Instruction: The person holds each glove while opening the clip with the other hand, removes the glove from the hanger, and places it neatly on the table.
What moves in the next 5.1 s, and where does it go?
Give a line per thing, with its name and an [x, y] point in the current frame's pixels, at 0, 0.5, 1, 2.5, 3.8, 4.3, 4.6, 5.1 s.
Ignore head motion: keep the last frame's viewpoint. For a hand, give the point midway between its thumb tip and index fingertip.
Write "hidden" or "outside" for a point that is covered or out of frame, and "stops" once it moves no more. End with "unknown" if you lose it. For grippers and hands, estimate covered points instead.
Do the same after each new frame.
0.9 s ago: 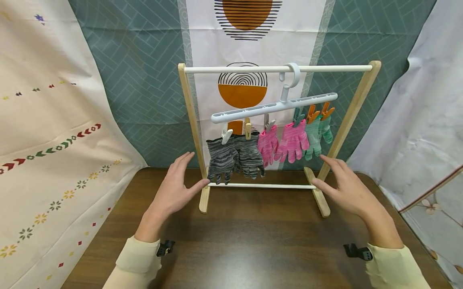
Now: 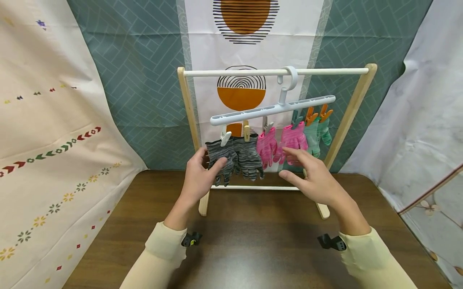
gray striped glove: [222, 161] [223, 162] [225, 167] [224, 172] [195, 177] [185, 177] [177, 177] [164, 179]
left hand: [220, 155] [222, 152] [222, 154] [220, 159] [189, 167] [177, 167] [171, 166] [156, 167]
right hand: [279, 161] [251, 155] [232, 141] [222, 132] [223, 131] [229, 137] [232, 143] [240, 158]

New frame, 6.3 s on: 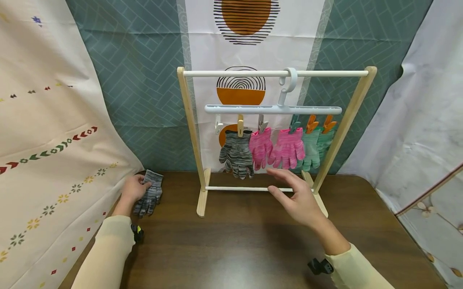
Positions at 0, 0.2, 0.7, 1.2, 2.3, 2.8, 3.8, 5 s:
gray striped glove: [150, 193] [149, 194] [150, 196] [150, 196] [142, 199] stops
gray striped glove: [237, 154] [237, 154] [237, 154] [237, 154] [237, 154] [237, 154] [240, 164] [240, 174]
left hand: [144, 181] [143, 183] [143, 184] [147, 178] [189, 157] [213, 152] [237, 149] [241, 155]
right hand: [266, 179] [269, 180] [272, 180] [272, 174] [269, 161] [264, 156] [250, 142] [239, 127]

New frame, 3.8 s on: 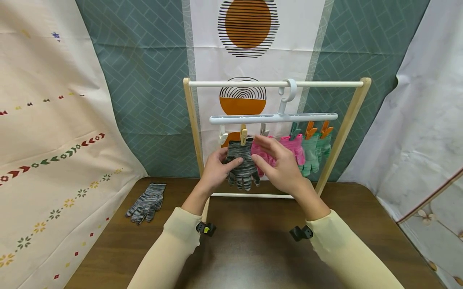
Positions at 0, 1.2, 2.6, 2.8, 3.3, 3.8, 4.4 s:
gray striped glove: [242, 165] [245, 173] [235, 179] [233, 180] [228, 184] [224, 184] [214, 183]
left hand: [239, 155] [242, 161] [231, 167] [228, 169] [224, 173] [219, 172] [208, 173]
right hand: [252, 147] [241, 133] [239, 133] [239, 132] [242, 131] [243, 134] [246, 140]

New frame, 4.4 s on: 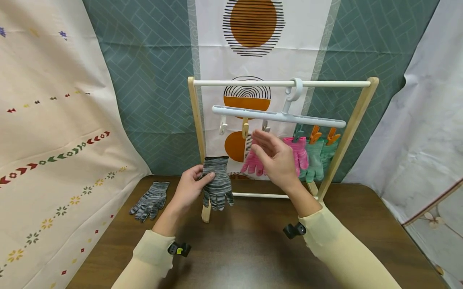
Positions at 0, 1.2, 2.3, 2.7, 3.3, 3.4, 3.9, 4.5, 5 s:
gray striped glove: [218, 182] [192, 185] [193, 189] [192, 193] [191, 197] [191, 197] [188, 200] stops
left hand: [211, 172] [183, 174] [183, 179] [183, 183] [183, 188] [183, 189] [182, 188] [191, 180] [216, 177]
right hand: [251, 140] [263, 165] [273, 179] [277, 182] [280, 184] [281, 184] [284, 181] [290, 170] [290, 162]

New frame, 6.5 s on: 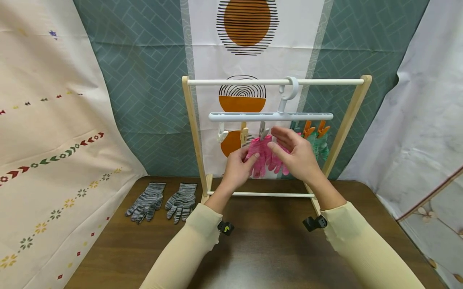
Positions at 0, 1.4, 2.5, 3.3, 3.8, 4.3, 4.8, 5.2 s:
pink glove: [259, 157] [247, 163] [254, 165] [254, 165] [253, 168] [251, 170] [248, 175] [244, 175]
pale blue clip hanger: [273, 116] [268, 117] [276, 118] [284, 120] stops
left hand: [257, 152] [244, 156] [252, 155] [252, 156] [250, 159] [247, 161] [243, 165] [240, 167]
right hand: [269, 137] [252, 128] [253, 127] stops

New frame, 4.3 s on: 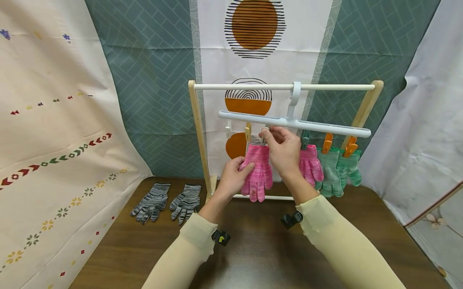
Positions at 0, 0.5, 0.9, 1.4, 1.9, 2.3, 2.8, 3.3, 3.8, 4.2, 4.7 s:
pink glove: [257, 173] [253, 177] [249, 177] [243, 179] [239, 181] [235, 183] [226, 185] [217, 186] [206, 187] [195, 190] [179, 200]
pale blue clip hanger: [292, 124] [292, 123] [293, 123] [292, 122] [288, 121] stops
left hand: [253, 163] [248, 167] [246, 169] [239, 170] [235, 172] [230, 174] [221, 176] [213, 177] [201, 178] [190, 181] [176, 191]
right hand: [261, 128] [262, 129] [263, 128] [262, 129] [263, 129] [263, 129] [264, 131] [268, 137] [267, 149] [267, 161] [267, 173]

